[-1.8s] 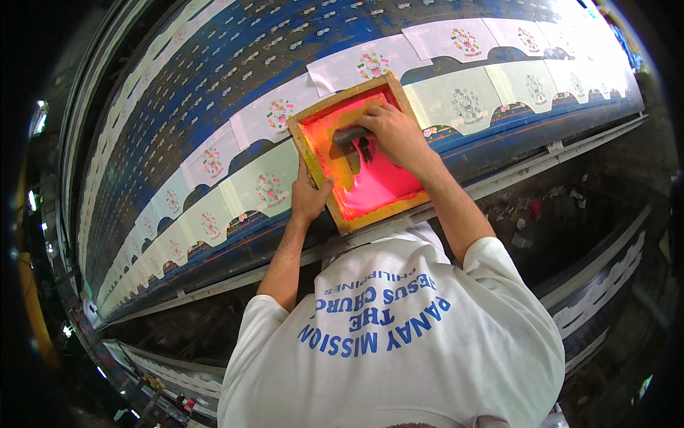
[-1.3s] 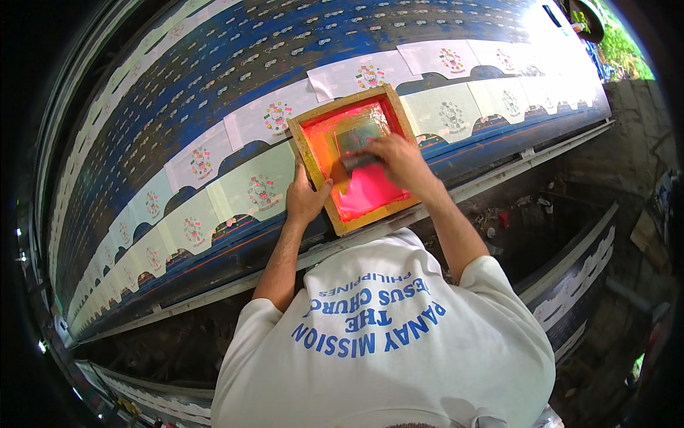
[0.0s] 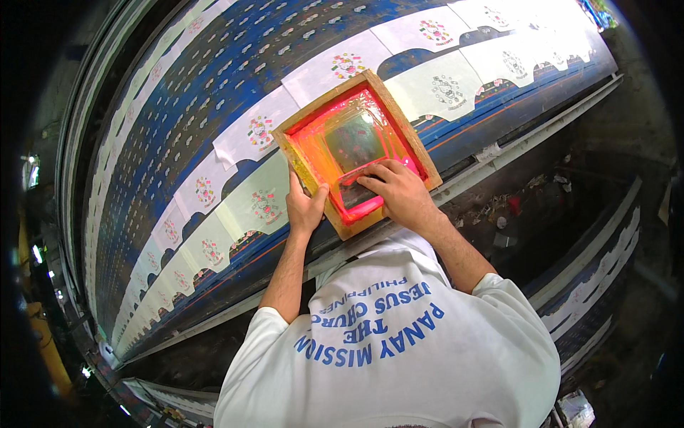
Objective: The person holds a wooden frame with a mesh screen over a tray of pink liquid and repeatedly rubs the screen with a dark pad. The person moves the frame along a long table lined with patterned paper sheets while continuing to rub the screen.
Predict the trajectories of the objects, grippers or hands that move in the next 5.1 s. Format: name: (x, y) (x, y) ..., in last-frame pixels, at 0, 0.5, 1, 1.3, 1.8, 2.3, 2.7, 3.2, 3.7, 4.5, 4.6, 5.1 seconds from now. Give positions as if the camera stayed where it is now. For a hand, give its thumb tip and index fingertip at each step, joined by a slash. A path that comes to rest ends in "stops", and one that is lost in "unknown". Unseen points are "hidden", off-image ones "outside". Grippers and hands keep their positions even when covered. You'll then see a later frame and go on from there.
wooden screen printing frame: (357, 154) (353, 154) (357, 152) (361, 151) (364, 153) (366, 147) (443, 105) (446, 103) (438, 105) (444, 101) stops
dark squeegee pad: (359, 190) (356, 193) (359, 177) (357, 152) (380, 180) (382, 180) (454, 135) (460, 137) (432, 79) (433, 69) (437, 75) (461, 114)
left hand: (323, 184)/(293, 158) (321, 185)/(298, 160) (327, 181)/(296, 154) (330, 177)/(293, 151) (334, 176)/(298, 148) (337, 174)/(299, 144) (410, 129)/(371, 100) (411, 130)/(379, 102) (411, 129)/(373, 101) (423, 120)/(392, 97) (425, 121)/(388, 95) (427, 121)/(382, 93)
right hand: (382, 196)/(360, 179) (376, 186)/(359, 178) (380, 174)/(357, 164) (372, 151)/(353, 146) (401, 179)/(375, 168) (407, 183)/(383, 168) (473, 139)/(457, 124) (475, 141)/(462, 126) (454, 84)/(434, 75) (452, 70)/(435, 60) (453, 77)/(434, 65) (477, 118)/(457, 105)

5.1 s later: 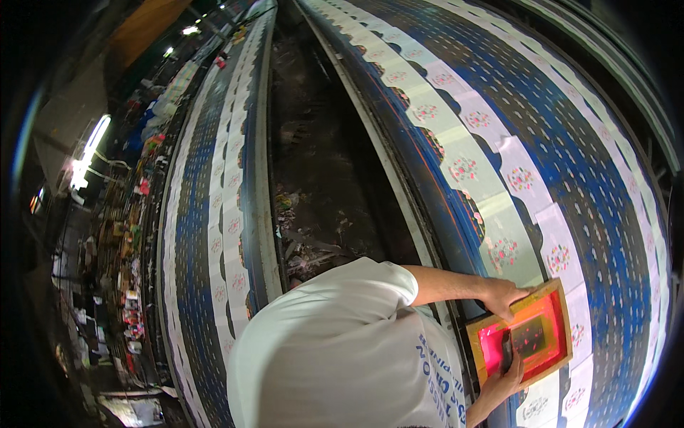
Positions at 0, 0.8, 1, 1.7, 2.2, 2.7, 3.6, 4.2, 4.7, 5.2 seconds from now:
wooden screen printing frame: (520, 338) (522, 340) (521, 342) (530, 363) (528, 404) (527, 405) (526, 407) (526, 407) (533, 427) outside
dark squeegee pad: (507, 352) (500, 354) (498, 354) (504, 371) (504, 414) (504, 418) (522, 416) (506, 418) outside outside
left hand: (507, 321)/(533, 286) (506, 321)/(529, 286) (502, 320)/(527, 286) (516, 334)/(542, 306) (519, 383)/(541, 359) (517, 382)/(542, 357) (516, 387)/(544, 355) (516, 386)/(542, 355) (522, 409)/(549, 385) outside/(543, 418)
right hand: (501, 366)/(515, 349) (496, 374)/(511, 352) (492, 374)/(508, 352) (495, 388)/(515, 373) (496, 426)/(512, 415) outside/(510, 420) outside/(529, 416) outside/(514, 419) outside outside

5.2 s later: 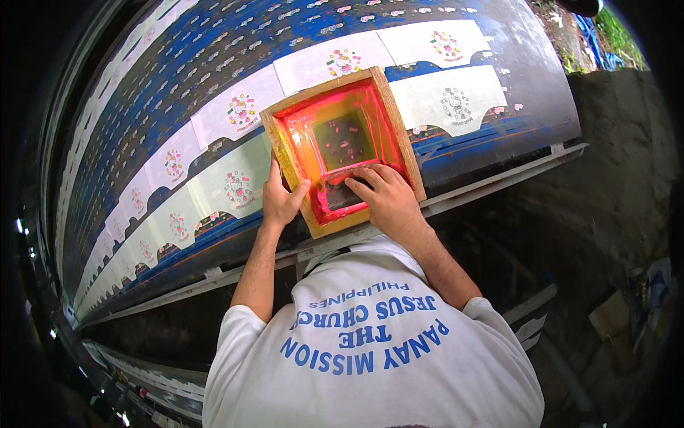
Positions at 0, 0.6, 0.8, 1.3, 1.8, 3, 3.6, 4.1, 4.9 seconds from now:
wooden screen printing frame: (344, 150) (342, 153) (343, 150) (347, 151) (347, 149) (420, 121) (452, 117) (445, 118) (446, 117)
dark squeegee pad: (345, 193) (348, 185) (331, 143) (339, 185) (339, 115) (434, 163) (466, 161) (445, 84) (437, 79)
left hand: (306, 179)/(283, 146) (304, 181)/(278, 146) (306, 179)/(278, 143) (292, 166)/(280, 147) (292, 163)/(281, 143) (376, 139)/(347, 111) (414, 132)/(394, 110) (412, 129)/(386, 101) (402, 119)/(387, 106)
right hand: (368, 198)/(351, 180) (369, 187)/(350, 172) (354, 141)/(332, 128) (360, 180)/(338, 173) (362, 119)/(341, 106) (455, 167)/(439, 149) (484, 166)/(471, 148) (466, 92)/(449, 78) (456, 84)/(439, 73)

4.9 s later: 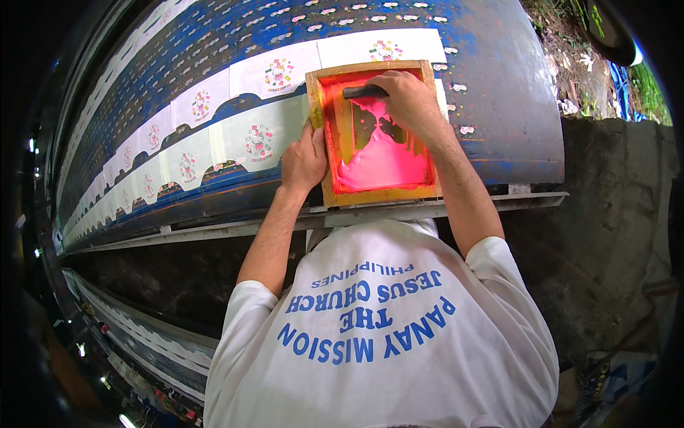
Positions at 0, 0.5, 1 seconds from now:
dark squeegee pad: (364, 92) (383, 161) (390, 187)
left hand: (319, 131)/(314, 116) (328, 133)/(317, 117) (342, 135)/(319, 115)
right hand: (385, 98)/(369, 86) (409, 169)/(387, 149) (402, 204)/(390, 174)

